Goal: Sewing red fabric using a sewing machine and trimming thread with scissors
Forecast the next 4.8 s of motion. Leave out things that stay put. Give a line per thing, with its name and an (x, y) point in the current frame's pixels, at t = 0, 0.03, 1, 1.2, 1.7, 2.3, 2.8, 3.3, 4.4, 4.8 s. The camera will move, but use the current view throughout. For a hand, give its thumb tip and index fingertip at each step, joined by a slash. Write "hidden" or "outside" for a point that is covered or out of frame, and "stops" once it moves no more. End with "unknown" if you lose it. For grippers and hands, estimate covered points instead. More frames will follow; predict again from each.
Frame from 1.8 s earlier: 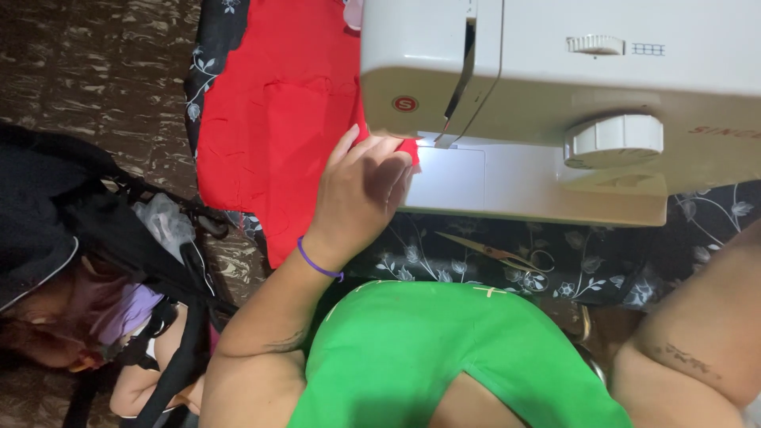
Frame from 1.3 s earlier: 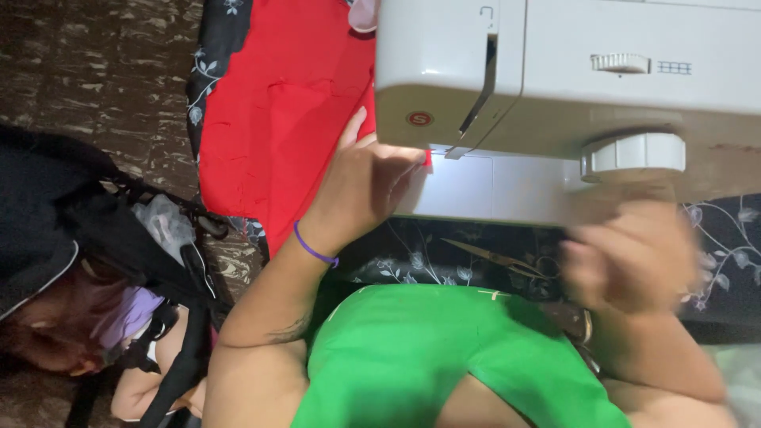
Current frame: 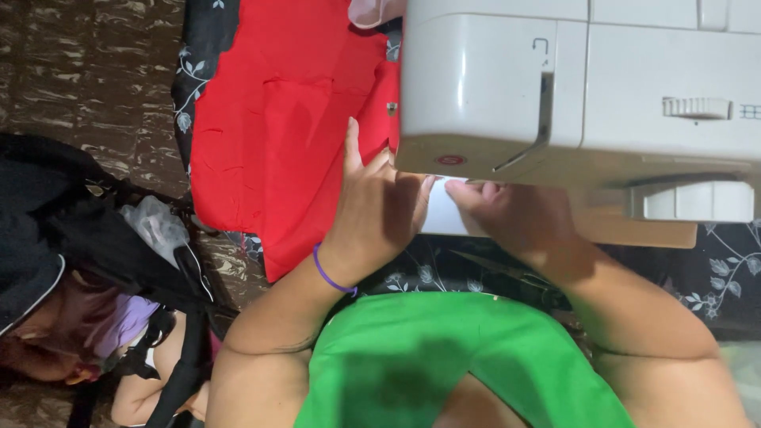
folded red fabric piece: (309, 160) (309, 160) (311, 137) (311, 135) (307, 136) (306, 135) (303, 136) (302, 135) (301, 138) (303, 132)
left hand: (430, 175)/(415, 186) (430, 175)/(418, 182) (414, 179)/(427, 150) (426, 186)/(413, 137) (420, 180)/(425, 149) (423, 175)/(428, 138) (425, 173)/(424, 133) (420, 176)/(414, 163) (417, 170)/(394, 145) (432, 171)/(383, 154)
right hand: (453, 185)/(483, 197) (451, 185)/(475, 191) (453, 205)/(444, 204) (420, 202)/(442, 212) (418, 208)/(440, 205) (417, 210)/(443, 214) (418, 207)/(431, 186) (420, 207)/(447, 208) (431, 215)/(430, 204) (446, 218)/(442, 216)

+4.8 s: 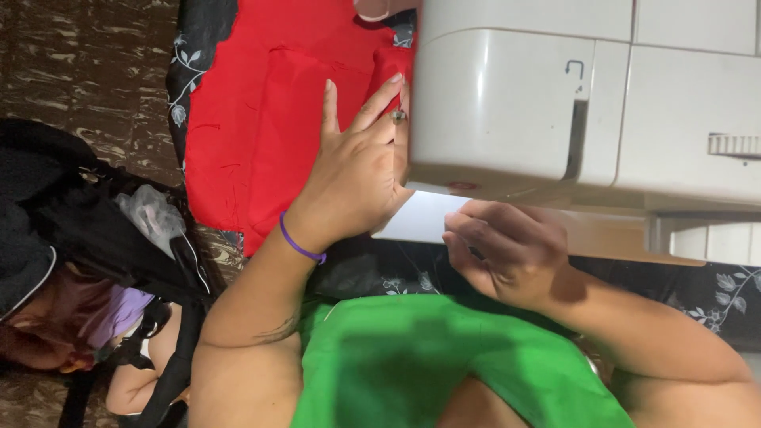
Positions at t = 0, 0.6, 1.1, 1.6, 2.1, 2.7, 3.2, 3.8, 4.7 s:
folded red fabric piece: (303, 133) (303, 118) (304, 118) (301, 154) (318, 171) (357, 239) (370, 226) (371, 226) (367, 233)
metal scissors: hidden hidden (517, 282) (517, 282) (517, 282) (524, 285) (522, 285) (467, 244) (449, 235)
left hand: (437, 178)/(386, 158) (381, 149)/(381, 159) (386, 148)/(387, 153) (424, 209)/(387, 174) (373, 230)/(408, 183) (402, 175)/(391, 126) (415, 157)/(364, 173) (409, 162)/(381, 164) (412, 162)/(401, 152)
right hand: (451, 231)/(446, 228) (499, 199)/(500, 199) (502, 180)/(504, 182) (510, 169)/(513, 170) (513, 157)/(518, 159) (551, 308)/(543, 278) (544, 326)/(536, 288) (461, 295)/(481, 256) (438, 272)/(458, 235)

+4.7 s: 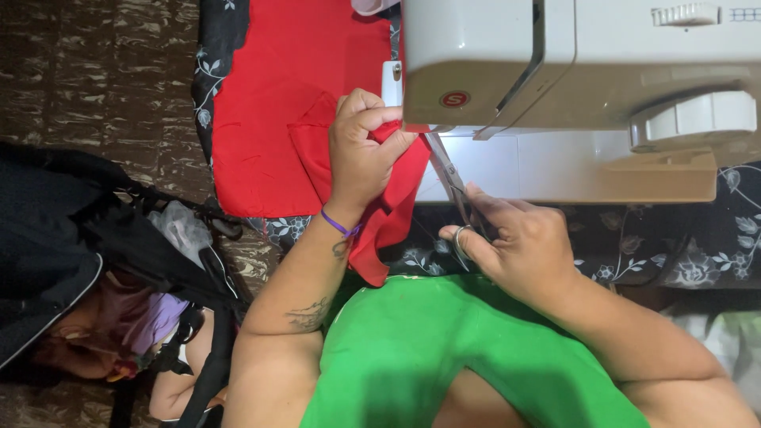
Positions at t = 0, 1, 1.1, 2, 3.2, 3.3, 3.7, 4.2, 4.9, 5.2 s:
metal scissors: (460, 196) (474, 202) (475, 200) (473, 198) (467, 187) (465, 186) (467, 185) (467, 194) (458, 188) (459, 189)
left hand: (418, 128)/(407, 121) (411, 132)/(400, 122) (413, 133)/(399, 125) (415, 142)/(402, 143) (416, 140)/(407, 140) stops
right hand: (453, 229)/(468, 192) (477, 255)/(492, 218) (478, 252)/(493, 216) (468, 234)/(484, 204) (460, 225)/(477, 188) (459, 223)/(476, 186) (461, 222)/(473, 188) (460, 236)/(479, 199) (450, 226)/(468, 188) (450, 223)/(466, 191)

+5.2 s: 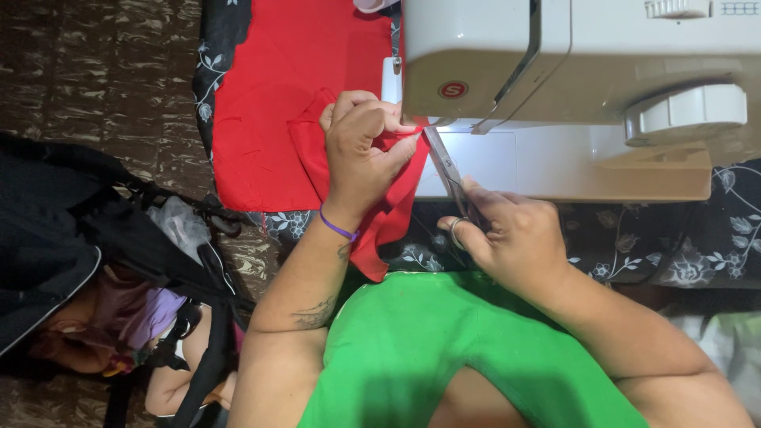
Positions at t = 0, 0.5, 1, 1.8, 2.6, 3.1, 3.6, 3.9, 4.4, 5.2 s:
folded red fabric piece: (388, 202) (386, 200) (385, 201) (387, 207) (382, 195) (371, 197) (364, 185) (360, 184) (360, 186) (397, 209)
metal scissors: (455, 185) (460, 187) (463, 185) (458, 181) (467, 206) (531, 226) (528, 220) stops
left hand: (418, 133)/(407, 132) (416, 129)/(397, 131) (417, 136)/(407, 138) (414, 139)/(414, 150) (400, 128)/(393, 120) (406, 186)/(417, 149) (442, 180)/(446, 140) (443, 175)/(446, 136) (444, 189)/(440, 145) (454, 308)/(454, 271)
right hand: (446, 219)/(463, 187) (452, 230)/(472, 193) (460, 228)/(478, 192) (451, 223)/(473, 184) (470, 252)/(482, 213) (569, 253)/(573, 244) (534, 163)/(524, 153) (511, 135)/(510, 129) (501, 129)/(515, 130) (444, 217)/(442, 220)

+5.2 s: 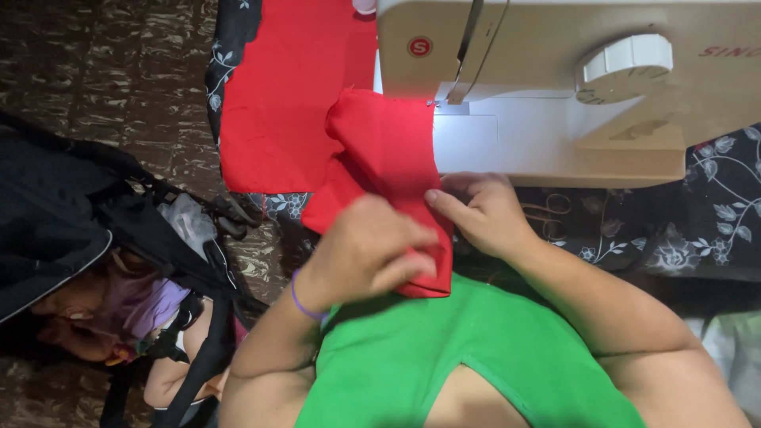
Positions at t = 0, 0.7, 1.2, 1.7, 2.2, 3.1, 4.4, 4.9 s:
folded red fabric piece: (386, 184) (413, 188) (409, 175) (408, 175) (416, 180) stops
left hand: (435, 268)/(436, 236) (424, 143)/(433, 119) (421, 121)/(415, 132) (419, 118)/(412, 124) (427, 111)/(422, 114) (418, 130)/(422, 127) (414, 153)/(419, 137) (438, 136)/(424, 141)
right hand: (432, 196)/(431, 201) (460, 127)/(467, 126) (465, 115)/(472, 118) (494, 143)/(502, 146) (465, 133)/(482, 141) (435, 162)/(459, 160) (447, 146)/(449, 145) (457, 99)/(459, 101)

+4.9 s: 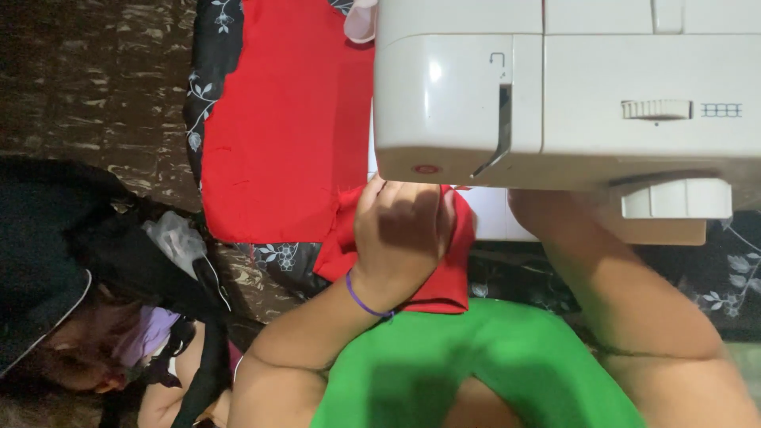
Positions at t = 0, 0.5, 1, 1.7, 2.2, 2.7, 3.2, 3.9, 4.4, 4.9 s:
folded red fabric piece: (422, 252) (420, 254) (427, 259) (427, 257) (426, 260) (424, 257) (420, 255) (403, 255) (412, 254) (427, 273)
left hand: (444, 199)/(428, 204) (430, 182)/(419, 190) (438, 189)/(429, 194) (440, 202)/(433, 201) (434, 210)/(435, 199) (429, 197)/(428, 194) (416, 208)/(424, 204) (392, 174)/(371, 152) (384, 169)/(368, 163) (416, 203)/(401, 182)
right hand: (464, 156)/(466, 155) (480, 175)/(482, 175) (480, 172)/(481, 175) (493, 155)/(488, 157) (495, 152)/(484, 165) (517, 167)/(510, 176) (524, 161)/(522, 170) (506, 192)/(508, 202) (639, 303)/(641, 301) (544, 255)/(541, 250)

